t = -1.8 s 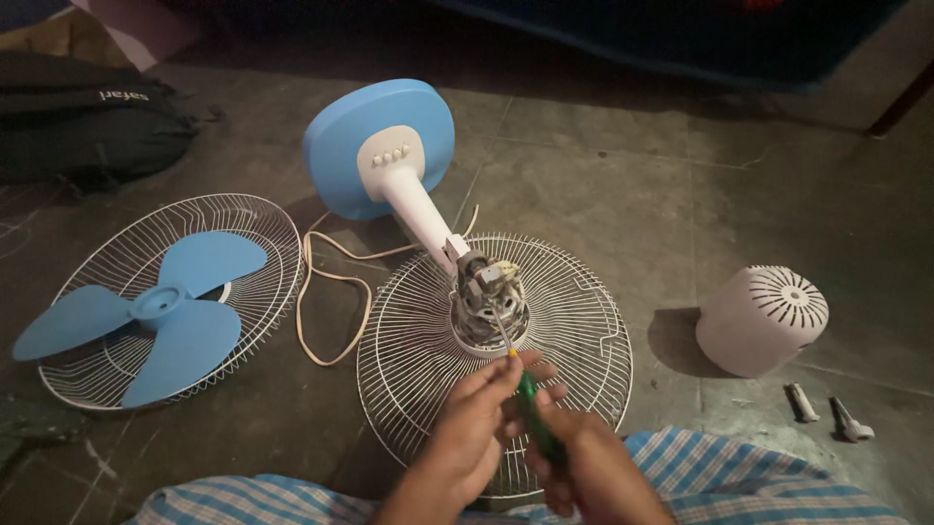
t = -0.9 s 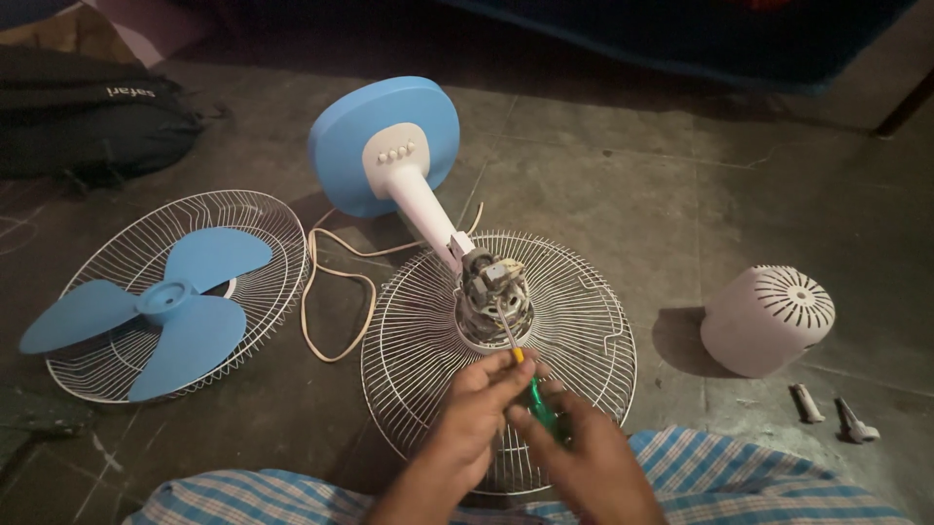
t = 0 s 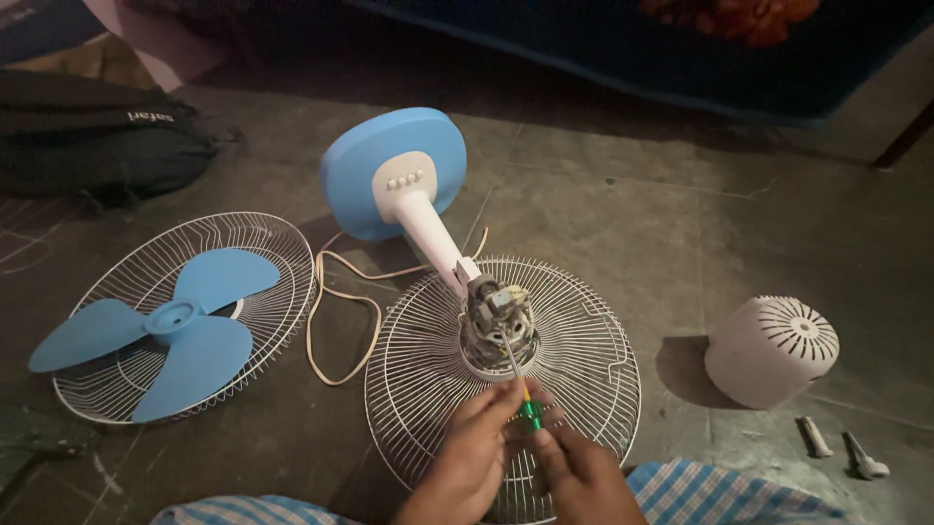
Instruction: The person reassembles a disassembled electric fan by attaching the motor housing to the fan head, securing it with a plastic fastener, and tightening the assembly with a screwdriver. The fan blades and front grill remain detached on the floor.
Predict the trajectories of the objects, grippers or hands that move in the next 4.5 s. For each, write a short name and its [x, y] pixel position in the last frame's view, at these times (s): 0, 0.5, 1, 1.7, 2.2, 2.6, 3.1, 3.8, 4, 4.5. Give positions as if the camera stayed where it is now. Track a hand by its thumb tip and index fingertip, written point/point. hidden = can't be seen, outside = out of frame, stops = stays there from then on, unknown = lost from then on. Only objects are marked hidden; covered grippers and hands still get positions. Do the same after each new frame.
left hand: [512, 386]/[535, 396] [529, 396]/[538, 401] [529, 395]/[542, 408] [529, 388]/[541, 400] [478, 307]/[480, 285] [485, 312]/[490, 295] [477, 309]/[489, 297] stops
right hand: [536, 438]/[528, 434] [535, 453]/[548, 454] [537, 453]/[547, 452] [539, 439]/[551, 425] [541, 422]/[554, 431] [534, 425]/[545, 429] [541, 419]/[538, 429] [551, 437]/[543, 416] [537, 416]/[555, 420] [537, 419]/[554, 419]

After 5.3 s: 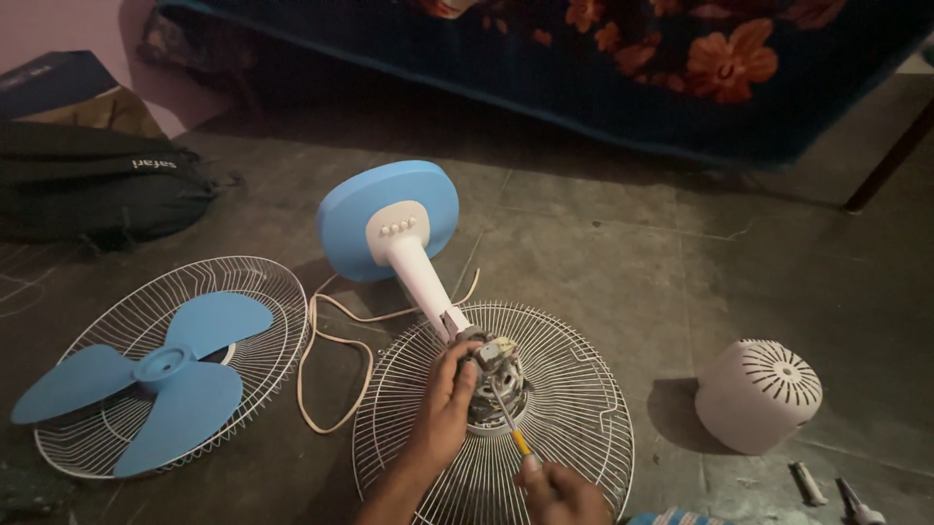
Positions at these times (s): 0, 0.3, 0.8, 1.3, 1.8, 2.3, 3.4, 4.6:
right hand: [534, 465]/[528, 486] [529, 464]/[543, 468] [525, 467]/[546, 471] [523, 464]/[540, 463] [532, 465]/[538, 463] [530, 460]/[521, 483] [524, 469]/[545, 463] [531, 469]/[549, 462]

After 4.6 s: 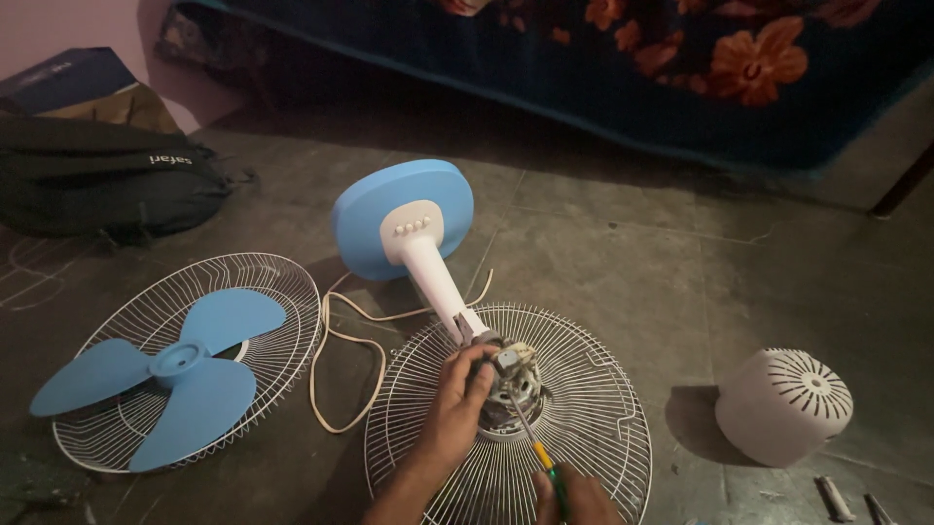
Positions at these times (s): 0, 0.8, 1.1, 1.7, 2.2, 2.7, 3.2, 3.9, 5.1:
green-handled screwdriver: [547, 464] [545, 458] [547, 457] [547, 446] [542, 458] [557, 445] [546, 453] [567, 453] [778, 468]
left hand: [488, 367]/[495, 354] [485, 365]/[495, 353] [485, 365]/[495, 353] [486, 363]/[497, 349] [484, 366]/[493, 352] [485, 363]/[495, 351] [486, 366]/[494, 352] [487, 380]/[475, 346] outside/[768, 476]
right hand: [543, 469]/[561, 463] [546, 461]/[562, 452] [544, 459]/[563, 454] [557, 447]/[550, 472] [536, 463]/[554, 461] [570, 435]/[557, 461] [538, 455]/[559, 448] [566, 460]/[573, 476] [778, 503]/[776, 475]

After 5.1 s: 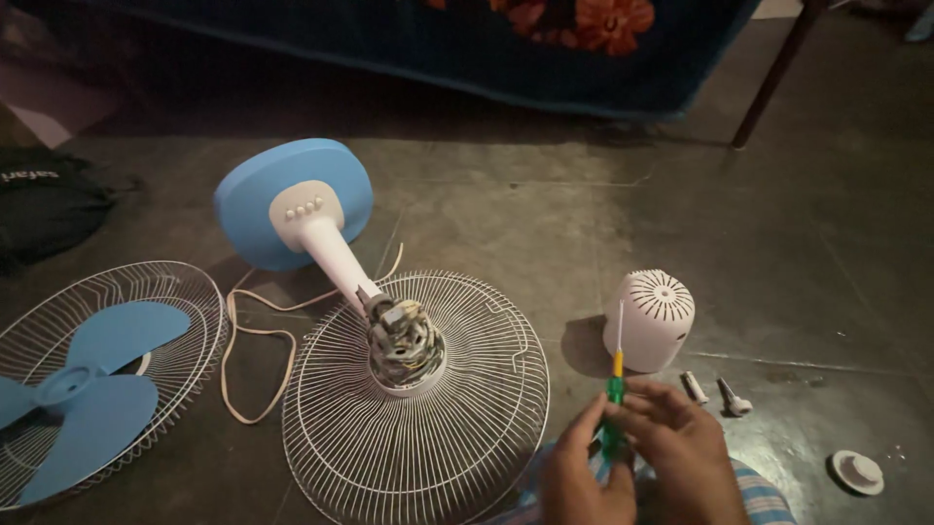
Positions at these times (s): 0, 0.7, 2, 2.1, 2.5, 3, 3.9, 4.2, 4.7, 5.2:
green-handled screwdriver: [616, 384] [789, 454] hidden hidden hidden hidden hidden hidden hidden hidden
blue and white fan body with rear grill: [379, 324] [379, 324] [379, 324] [369, 327] [374, 320] [390, 337] [389, 349] [380, 344] [376, 352] [373, 356]
left hand: [626, 447]/[602, 392] [646, 498]/[630, 480] [311, 416]/[258, 385] [309, 420]/[257, 388] [320, 423]/[293, 389] [353, 480]/[351, 475] [327, 312]/[346, 284] [296, 369]/[304, 336] [283, 397]/[294, 369] [303, 407]/[288, 347]
right hand: [620, 413]/[622, 389] [774, 462]/[801, 468] [419, 467]/[460, 387] [424, 473]/[462, 390] [478, 452]/[508, 363] [531, 396]/[567, 374] [485, 401]/[561, 359] [486, 407]/[567, 360] [479, 413]/[561, 359] [480, 414]/[563, 358]

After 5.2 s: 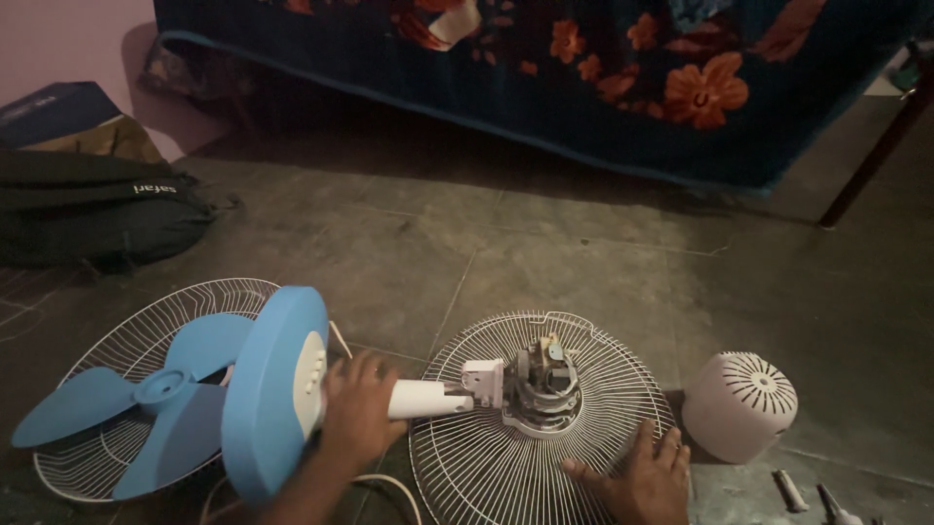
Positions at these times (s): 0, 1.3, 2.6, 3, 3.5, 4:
left hand: [403, 430]/[396, 369] [730, 495]/[654, 399] [851, 443]/[736, 387] [854, 459]/[746, 387] [844, 457]/[745, 389] [837, 464]/[750, 391]
right hand: [568, 466]/[657, 420] [893, 387]/[871, 394] [913, 384]/[864, 395] [902, 378]/[831, 390] [877, 369]/[824, 379] [862, 374]/[825, 379]

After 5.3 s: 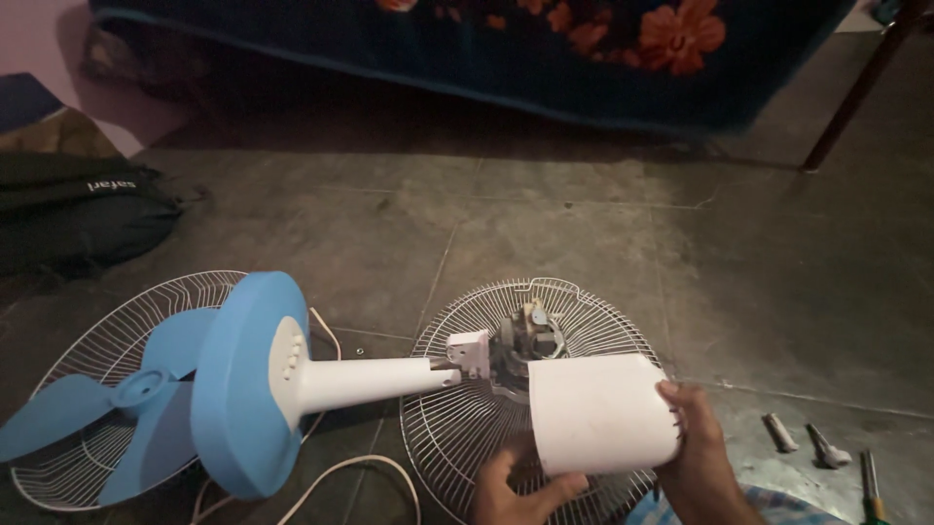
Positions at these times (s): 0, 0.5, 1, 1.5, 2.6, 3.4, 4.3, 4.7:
white vented motor housing: [603, 414] [589, 428] [568, 438] [571, 436] [655, 396] [634, 348] [549, 331] [548, 336]
left hand: [580, 479]/[562, 433] [541, 447]/[539, 441] [502, 422]/[508, 415] [514, 434]/[518, 417] [436, 382]/[414, 326] [458, 377]/[455, 333] [454, 383]/[455, 335] [458, 386]/[459, 336]
right hand: [668, 387]/[627, 387] [649, 410]/[613, 386] [626, 449]/[601, 393] [580, 434]/[607, 390] [685, 390]/[687, 363] [611, 360]/[674, 298] [502, 342]/[554, 266] [501, 351]/[550, 271]

